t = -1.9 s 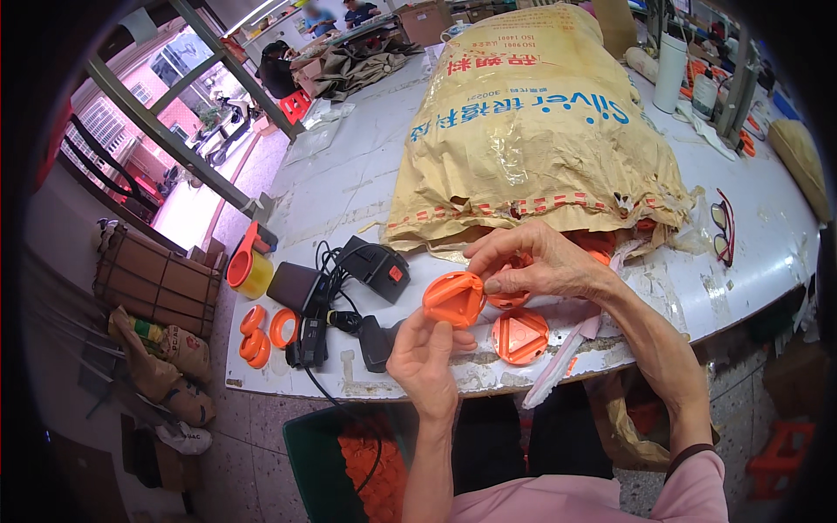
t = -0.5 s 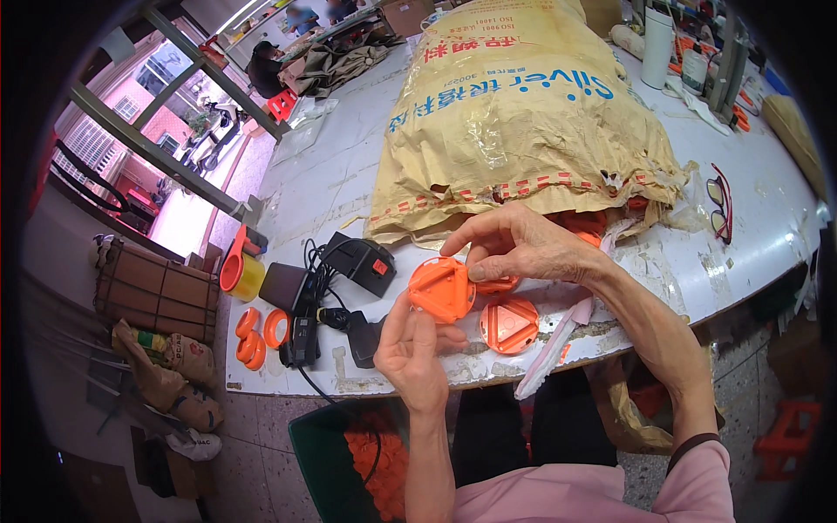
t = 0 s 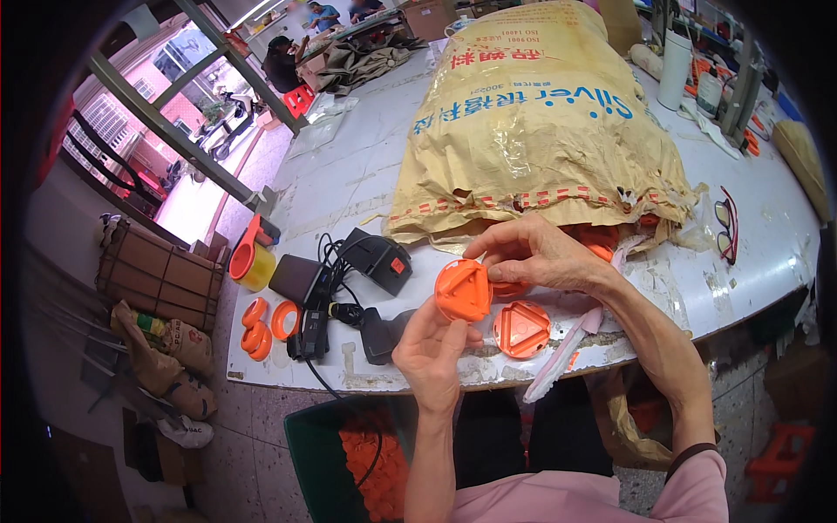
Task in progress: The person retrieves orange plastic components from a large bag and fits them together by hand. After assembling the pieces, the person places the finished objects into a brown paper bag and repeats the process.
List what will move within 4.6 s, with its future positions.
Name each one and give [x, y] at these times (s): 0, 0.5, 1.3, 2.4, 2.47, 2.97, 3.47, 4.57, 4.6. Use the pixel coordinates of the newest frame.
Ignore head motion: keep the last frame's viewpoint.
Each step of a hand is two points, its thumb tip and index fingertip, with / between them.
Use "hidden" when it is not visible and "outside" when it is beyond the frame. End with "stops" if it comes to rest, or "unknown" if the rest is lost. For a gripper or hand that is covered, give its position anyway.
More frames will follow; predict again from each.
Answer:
orange plastic disc with triangular ridges: [463, 290] [462, 291] [461, 292] [404, 494] [405, 489] hidden hidden hidden hidden
orange plastic disc with triangular ridges: [522, 329] [522, 329] [522, 329] [522, 329] [522, 329] [522, 329] [512, 331] [481, 326] [481, 326]
left hand: [461, 321]/[445, 290] [456, 321]/[442, 289] [452, 316]/[438, 287] [398, 492]/[397, 489] [402, 492]/[402, 488] [420, 468]/[413, 456] [462, 427]/[458, 406] [464, 357]/[450, 330] [464, 358]/[451, 330]
right hand: [497, 277]/[472, 263] [500, 283]/[474, 264] [498, 286]/[473, 262] [509, 273]/[493, 247] [510, 271]/[494, 246] [546, 335]/[500, 291] [524, 340]/[497, 318] [495, 311]/[473, 295] [496, 314]/[474, 299]

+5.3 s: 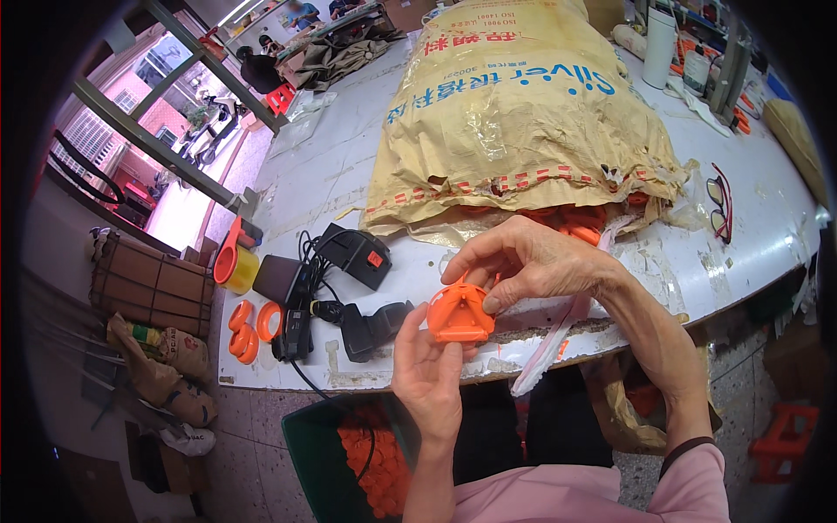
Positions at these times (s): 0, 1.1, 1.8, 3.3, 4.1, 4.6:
orange plastic disc with triangular ridges: [460, 315] [459, 313] [453, 313] [657, 388] hidden hidden
left hand: [458, 339]/[421, 305] [458, 340]/[425, 303] [448, 338]/[414, 303] [452, 336]/[419, 297] [461, 333]/[435, 297] [465, 335]/[440, 299]
right hand: [489, 317]/[453, 283] [486, 292]/[462, 287] [488, 306]/[459, 289] [670, 391]/[666, 378] unknown

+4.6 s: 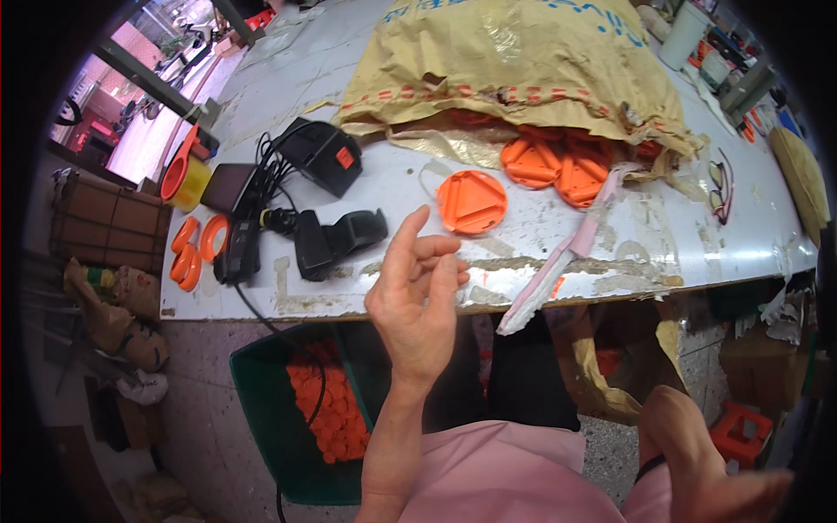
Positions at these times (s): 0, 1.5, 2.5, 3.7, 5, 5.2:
orange plastic disc with triangular ridges: [471, 203] [449, 225] [453, 232] [453, 227] [596, 358] hidden
left hand: [445, 259]/[420, 213] [418, 242]/[412, 210] [418, 242]/[413, 217] [419, 241]/[411, 213] [445, 247]/[429, 213] [453, 244]/[437, 210]

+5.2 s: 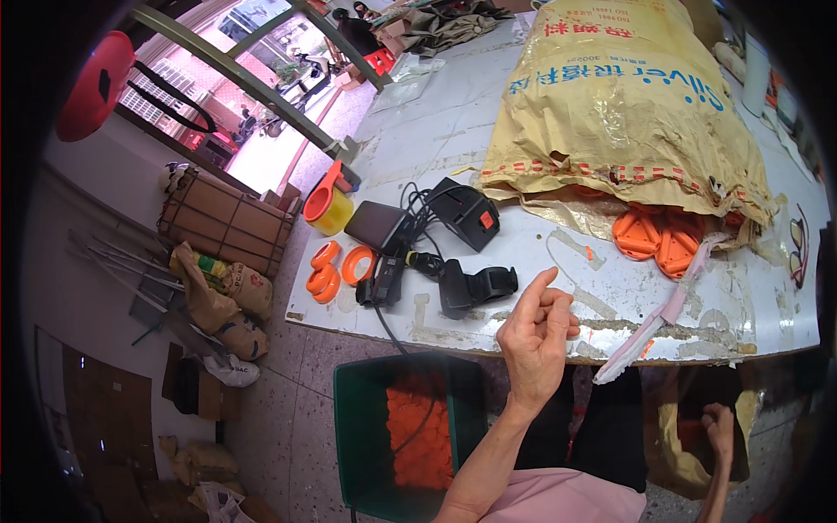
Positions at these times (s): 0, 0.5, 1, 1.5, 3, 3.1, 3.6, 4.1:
orange plastic disc with triangular ridges: [637, 234] [635, 236] [567, 256] [575, 267] [575, 284] [572, 285] [570, 282] [564, 276]
right hand: [705, 420]/[706, 412] [647, 275]/[641, 244] [599, 279]/[593, 257] [600, 294]/[601, 281] [601, 296]/[581, 264] [600, 298]/[580, 266] [599, 303]/[580, 270] [599, 286]/[582, 255]

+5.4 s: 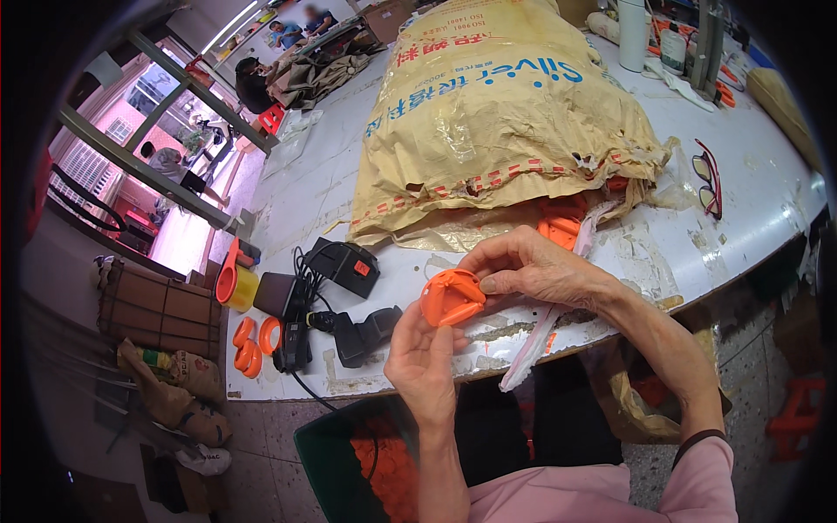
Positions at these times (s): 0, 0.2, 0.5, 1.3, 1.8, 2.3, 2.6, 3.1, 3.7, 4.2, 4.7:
orange plastic disc with triangular ridges: [452, 298] [451, 298] [451, 298] [450, 297] [454, 299] [456, 302] [459, 300] [466, 296] [658, 368] hidden hidden
orange plastic disc with triangular ridges: [560, 233] [560, 233] [560, 233] [560, 233] [560, 233] [560, 233] [560, 233] [560, 233] [560, 233] [560, 233] [542, 241]
left hand: [446, 324]/[423, 298] [445, 324]/[421, 297] [444, 324]/[418, 295] [445, 323]/[417, 295] [454, 328]/[421, 295] [460, 331]/[424, 295] [461, 330]/[425, 293] [452, 326]/[428, 296] [449, 321]/[430, 293] [466, 328]/[451, 300] [469, 324]/[454, 297]
right hand: [482, 293]/[459, 278] [479, 292]/[459, 278] [482, 290]/[462, 285] [483, 291]/[461, 285] [487, 288]/[462, 284] [485, 288]/[462, 282] [481, 283]/[462, 279] [492, 298]/[468, 268] [664, 367]/[667, 355] [664, 377]/[665, 366] [536, 254]/[523, 223]

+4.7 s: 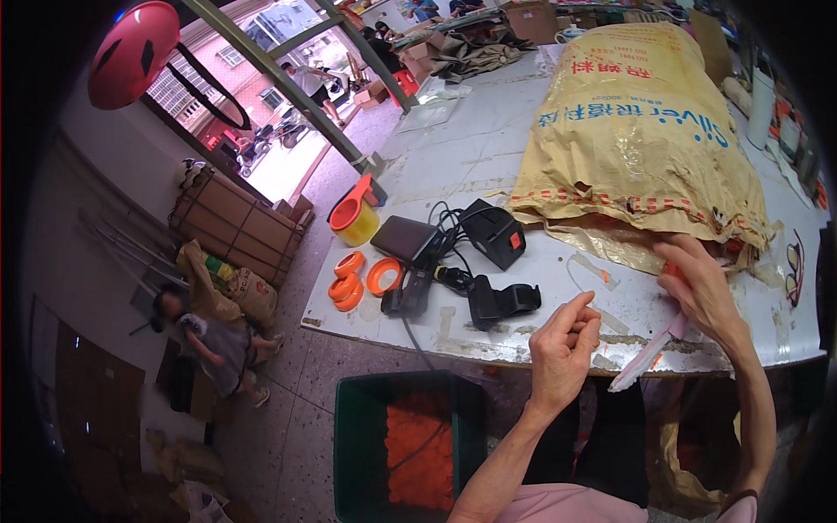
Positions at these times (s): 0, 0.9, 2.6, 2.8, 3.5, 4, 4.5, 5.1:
orange plastic disc with triangular ridges: [674, 272] [619, 244] [590, 293] stops
left hand: [595, 324]/[590, 295] [590, 327]/[586, 299] [571, 309]/[561, 282] [571, 309]/[561, 282] [570, 311]/[556, 281] [572, 311]/[559, 281] [582, 318]/[566, 280] [583, 317]/[570, 283]
right hand: [666, 281]/[664, 250] [629, 270]/[624, 238] [619, 301]/[596, 275] [618, 300]/[597, 276] [618, 297]/[596, 275] [618, 294]/[597, 278] [617, 295]/[596, 277] [614, 280]/[594, 268]

